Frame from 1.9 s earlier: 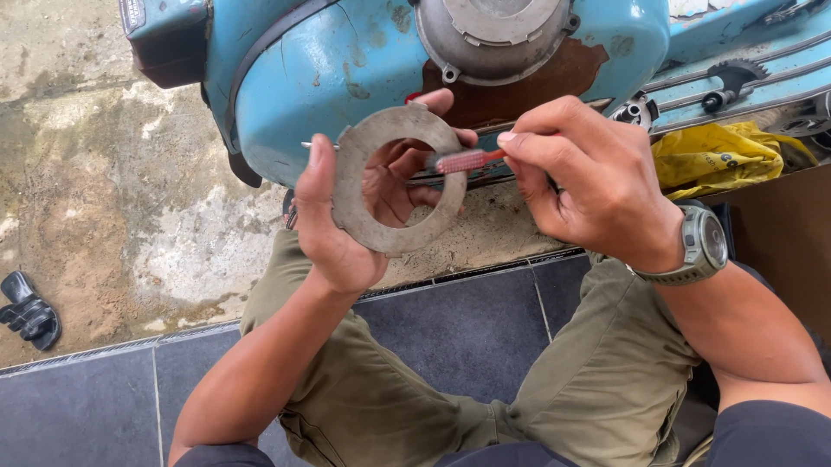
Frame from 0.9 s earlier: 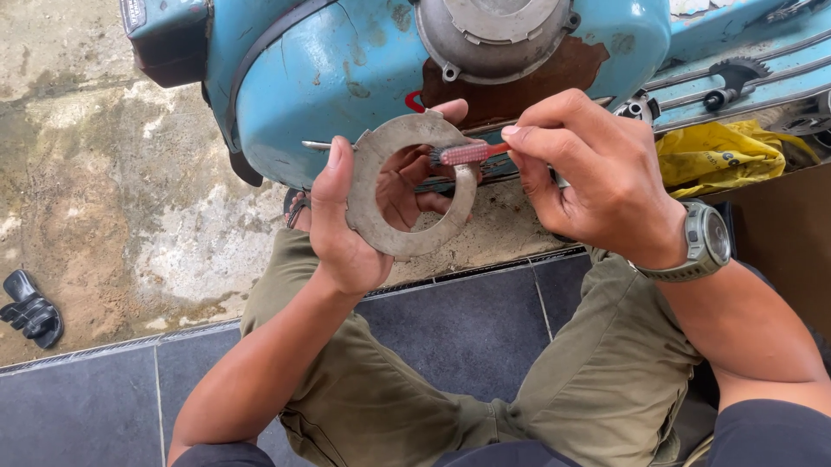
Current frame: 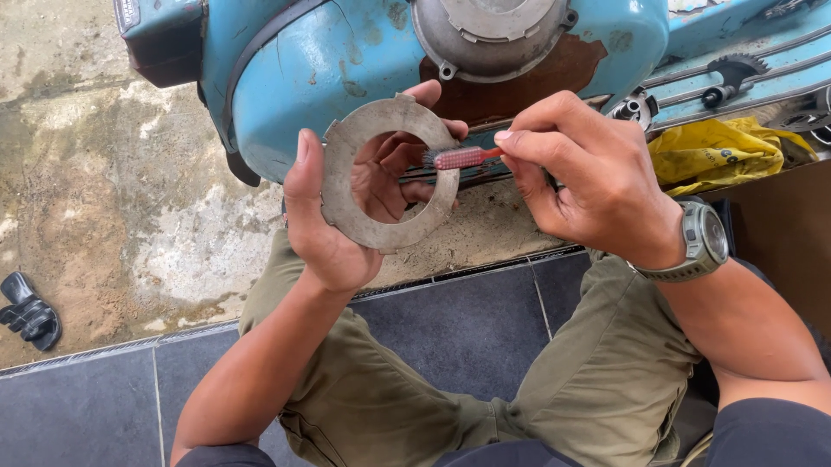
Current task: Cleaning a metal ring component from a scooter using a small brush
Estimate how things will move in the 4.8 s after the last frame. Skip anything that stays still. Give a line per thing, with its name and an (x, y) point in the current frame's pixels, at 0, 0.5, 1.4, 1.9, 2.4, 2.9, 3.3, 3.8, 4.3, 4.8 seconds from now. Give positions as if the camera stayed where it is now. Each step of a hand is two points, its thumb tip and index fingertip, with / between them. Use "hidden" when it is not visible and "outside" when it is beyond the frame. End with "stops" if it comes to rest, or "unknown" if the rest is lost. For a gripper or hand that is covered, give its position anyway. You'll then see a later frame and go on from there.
gray metal ring plate: (390, 173) (409, 184) (389, 174) (404, 181) (391, 175) (396, 178) (397, 179) (396, 178) (404, 183) (409, 183)
left hand: (307, 140)/(431, 89) (331, 146)/(444, 104) (304, 145)/(425, 89) (323, 147)/(438, 95) (306, 148)/(424, 90) (314, 148)/(431, 95) (315, 146)/(434, 94) (315, 149)/(432, 94) (328, 150)/(441, 100) (332, 149)/(442, 100)

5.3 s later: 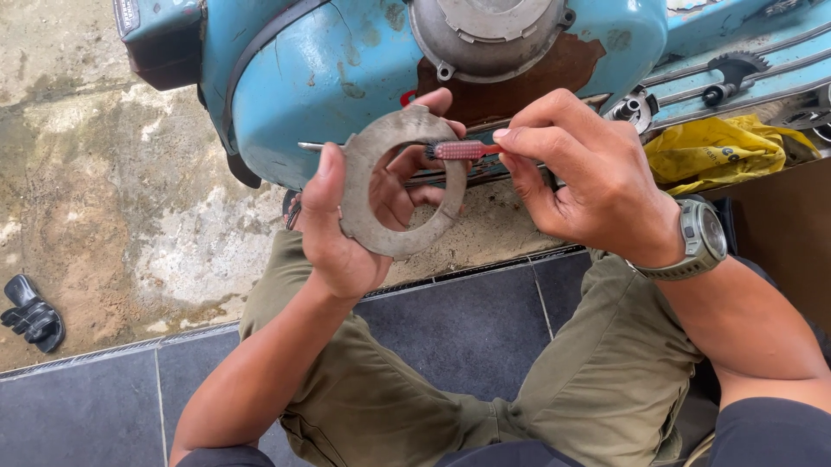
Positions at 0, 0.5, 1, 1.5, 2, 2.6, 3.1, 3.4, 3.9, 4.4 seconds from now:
gray metal ring plate: (403, 182) (416, 187) (406, 183) (424, 191) (420, 187) (430, 193) (418, 190) (425, 193) (429, 192) (435, 195)
left hand: (332, 151)/(438, 97) (347, 152)/(451, 104) (336, 152)/(441, 101) (359, 156)/(453, 110) (354, 152)/(450, 106) (368, 158)/(460, 112) (358, 158)/(451, 109) (365, 157)/(459, 110) (368, 156)/(461, 111) (382, 163)/(471, 112)

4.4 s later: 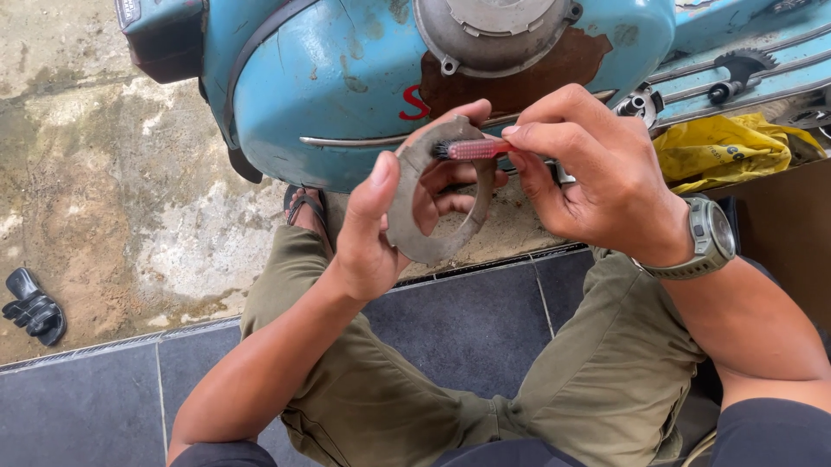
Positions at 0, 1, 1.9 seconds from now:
left hand: (387, 157)/(477, 107) (406, 167)/(482, 111) (405, 172)/(482, 116)

